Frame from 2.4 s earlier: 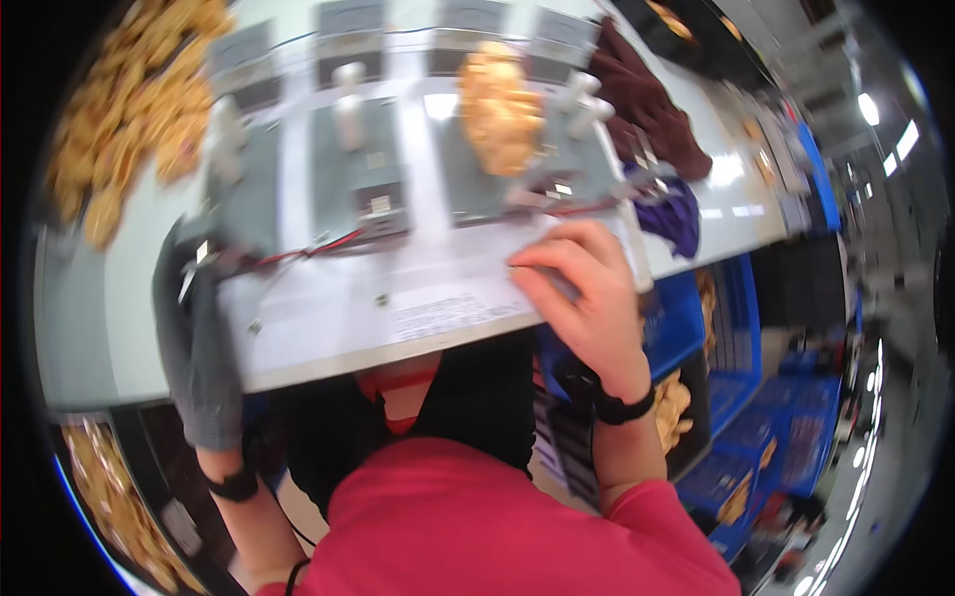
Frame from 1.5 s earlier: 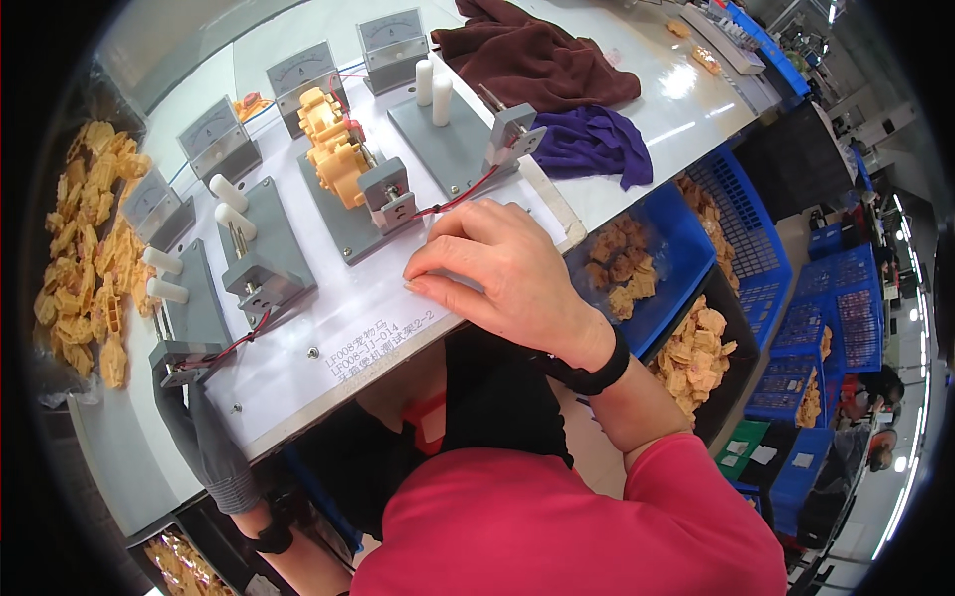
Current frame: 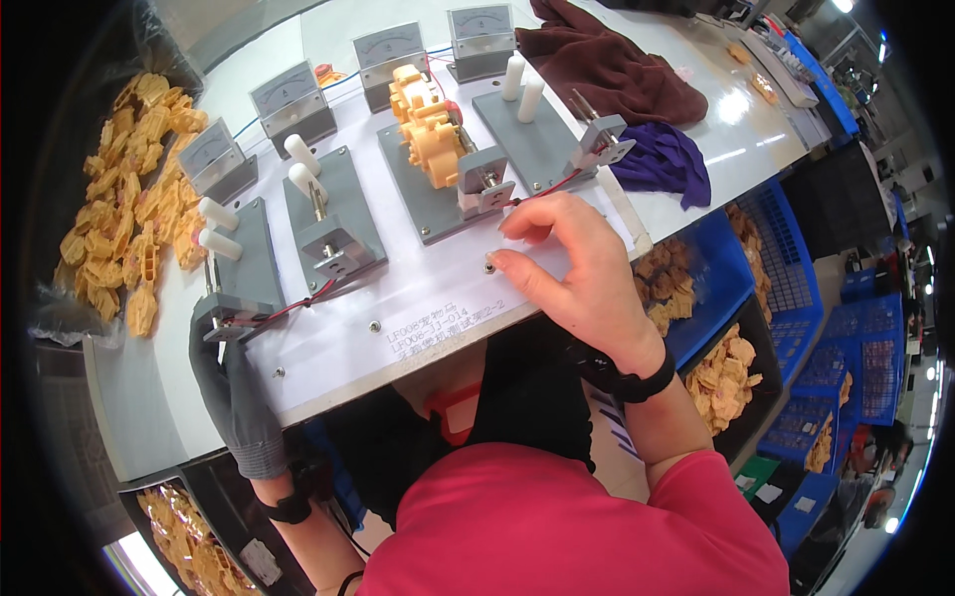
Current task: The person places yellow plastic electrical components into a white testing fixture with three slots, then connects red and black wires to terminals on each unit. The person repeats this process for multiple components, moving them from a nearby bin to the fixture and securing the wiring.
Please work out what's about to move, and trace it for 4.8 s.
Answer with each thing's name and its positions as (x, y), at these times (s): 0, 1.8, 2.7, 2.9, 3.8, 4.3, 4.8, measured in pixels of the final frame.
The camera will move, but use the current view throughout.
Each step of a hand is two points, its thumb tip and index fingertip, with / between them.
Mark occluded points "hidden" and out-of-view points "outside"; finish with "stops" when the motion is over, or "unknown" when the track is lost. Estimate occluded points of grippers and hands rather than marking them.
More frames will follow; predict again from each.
yellow plastic gearbox: (427, 127) (657, 310) hidden hidden hidden hidden hidden
yellow plastic gearbox: hidden (109, 399) (132, 370) (143, 399) (206, 396) (207, 377) (206, 366)
left hand: (231, 340)/(215, 305) (220, 399)/(201, 339) (155, 343)/(147, 331) (135, 368)/(142, 348) (197, 385)/(218, 356) (191, 378)/(212, 344) (185, 373)/(209, 337)
right hand: (501, 260)/(516, 227) (655, 300)/(655, 293) (399, 278)/(390, 205) (361, 287)/(355, 209) (335, 338)/(301, 269) (284, 360)/(255, 288) (289, 364)/(258, 310)

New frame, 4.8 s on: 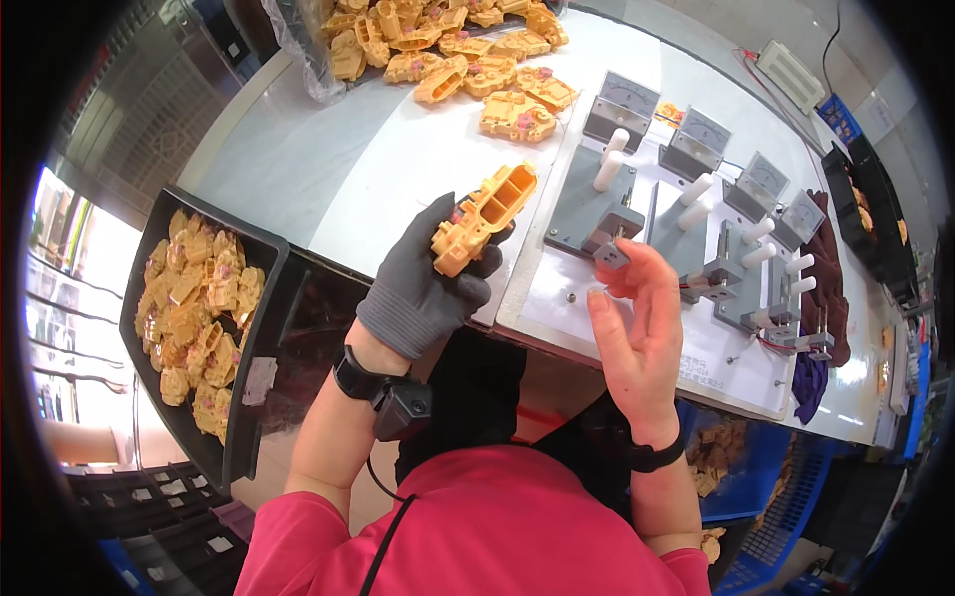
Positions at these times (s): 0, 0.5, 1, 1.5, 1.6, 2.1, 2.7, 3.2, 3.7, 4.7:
yellow plastic gearbox: (483, 219) (536, 150) (629, 141) (613, 166) stops
yellow plastic gearbox: (516, 118) (516, 118) (516, 118) (516, 118) (516, 118) (514, 144) (465, 102) (612, 91) (652, 99) (666, 125)
left hand: (439, 198)/(489, 199) (493, 126)/(520, 120) (633, 158)/(625, 97) (565, 114)/(552, 79) (518, 117)/(506, 78) (508, 164)/(515, 128) (437, 114)/(455, 82) (554, 76)/(584, 94) (626, 147)/(632, 94) (634, 107)/(674, 113)
right hand: (589, 299)/(616, 247) (582, 307)/(606, 260) (577, 312)/(602, 260) (596, 297)/(630, 258) (593, 300)/(622, 268) (593, 306)/(607, 285) (694, 336)/(718, 317) (684, 317)/(706, 279) (679, 324)/(709, 278) (673, 336)/(699, 300)

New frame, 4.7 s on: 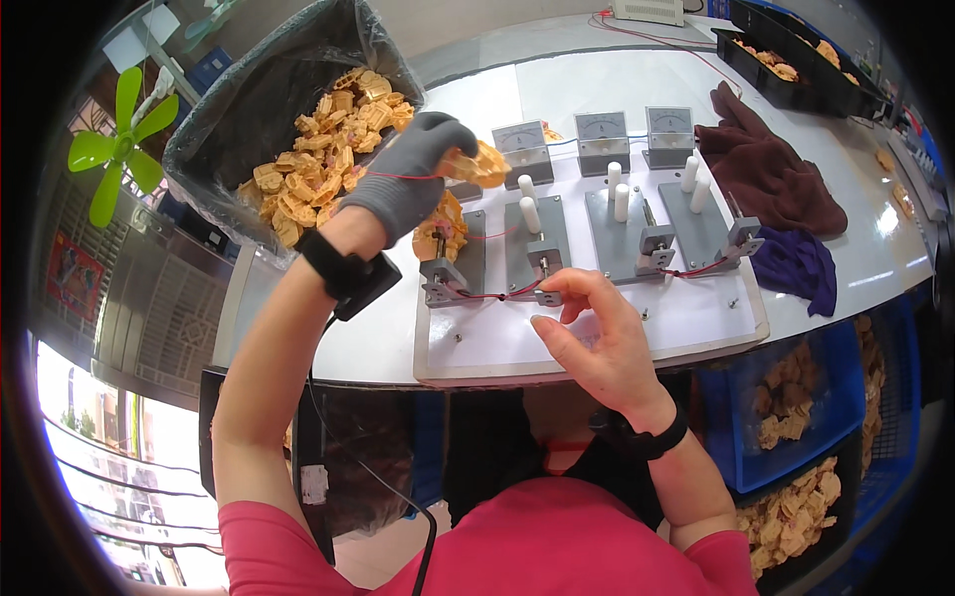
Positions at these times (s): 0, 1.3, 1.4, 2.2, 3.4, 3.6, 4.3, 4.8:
yellow plastic gearbox: (472, 165) (529, 210) stops
yellow plastic gearbox: (336, 224) (336, 224) (336, 224) (357, 252) (432, 212) (435, 198) (470, 166) (583, 155)
left hand: (440, 172)/(466, 154) (351, 260)/(352, 216) (350, 264)/(349, 222) (370, 271)/(351, 246) (409, 254)/(427, 201) (413, 218)/(425, 178) (444, 170)/(465, 160) (590, 148)/(562, 109)
right hand: (537, 329)/(549, 286) (564, 309)/(582, 275) (566, 309)/(583, 277) (582, 321)/(592, 283) (659, 281)/(671, 245) (657, 283)/(670, 245) (651, 283)/(664, 249) (643, 290)/(663, 269)

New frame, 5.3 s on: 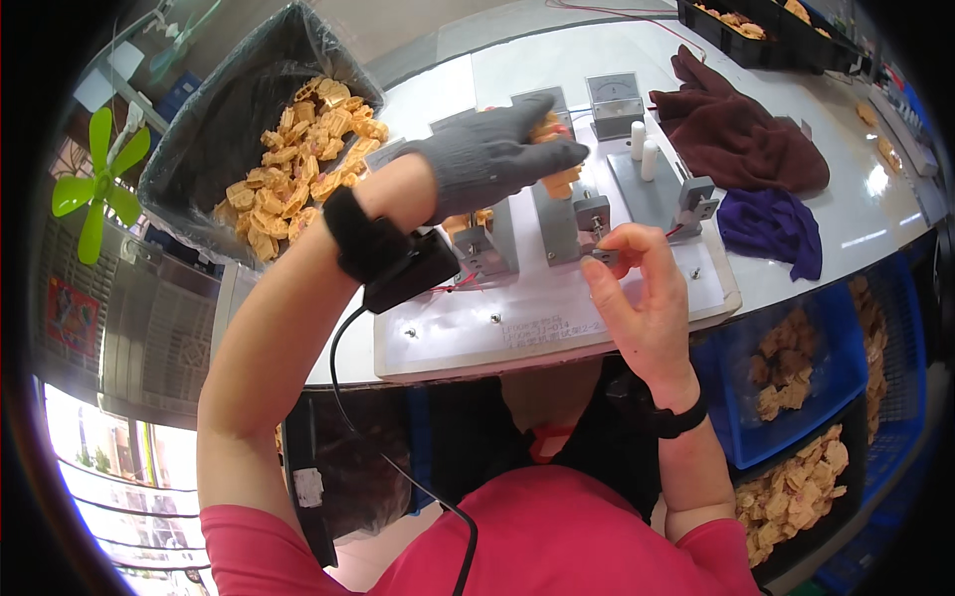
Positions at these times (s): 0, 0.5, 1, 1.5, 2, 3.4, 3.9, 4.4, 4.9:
yellow plastic gearbox: (555, 155) (567, 173) (567, 173) (567, 173) (567, 173) (562, 172) stops
left hand: (576, 164)/(540, 108) (477, 205)/(485, 143) (335, 336)/(352, 337) (391, 335)/(390, 327) (396, 330)/(392, 317) (398, 318)/(397, 317) (397, 325)/(394, 320) stops
right hand: (585, 268)/(605, 244) (608, 256)/(628, 227) (596, 267)/(607, 259) (625, 298)/(626, 289) (633, 290)/(629, 285) (581, 199)/(574, 161) (725, 283)/(725, 282) (631, 296)/(628, 280) (628, 304)/(622, 288)

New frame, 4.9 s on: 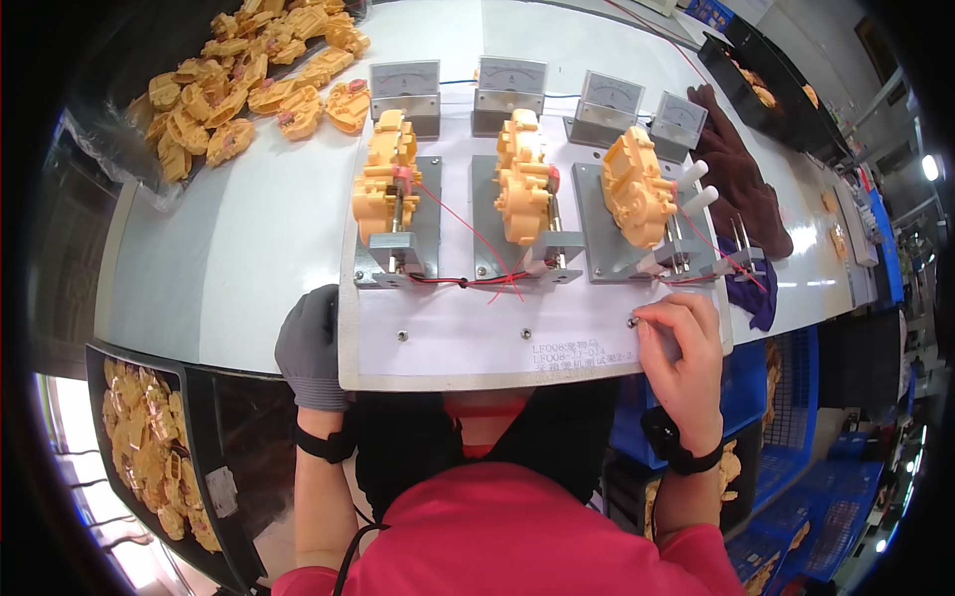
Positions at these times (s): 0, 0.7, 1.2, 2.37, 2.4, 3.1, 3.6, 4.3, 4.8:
right hand: (643, 331)/(646, 316) (632, 321)/(643, 317) (633, 320)/(642, 316) (633, 317)/(641, 313) (632, 317)/(641, 313) (643, 320)/(641, 309) (642, 320)/(641, 311) (545, 341)/(546, 325) (552, 329)/(553, 321)

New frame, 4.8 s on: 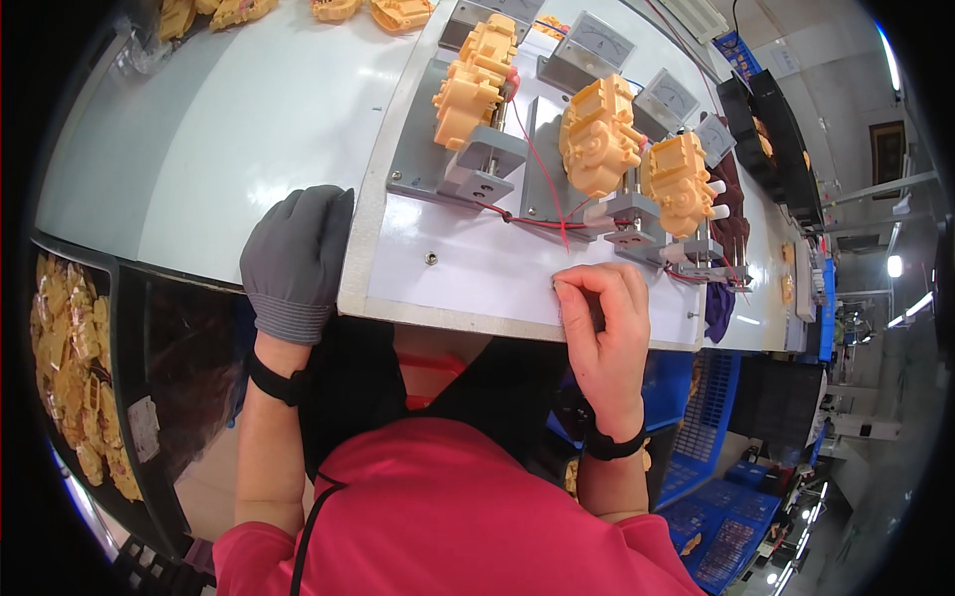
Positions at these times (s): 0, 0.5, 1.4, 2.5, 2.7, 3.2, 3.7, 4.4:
left hand: (344, 203)/(335, 200) (361, 247)/(362, 213) (413, 262)/(410, 247) (376, 250)/(374, 236) (377, 252)/(375, 239) (385, 255)/(381, 237) (388, 256)/(383, 240) (390, 266)/(394, 252)
right hand: (565, 288)/(568, 281) (556, 290)/(567, 278) (545, 294)/(562, 279) stops

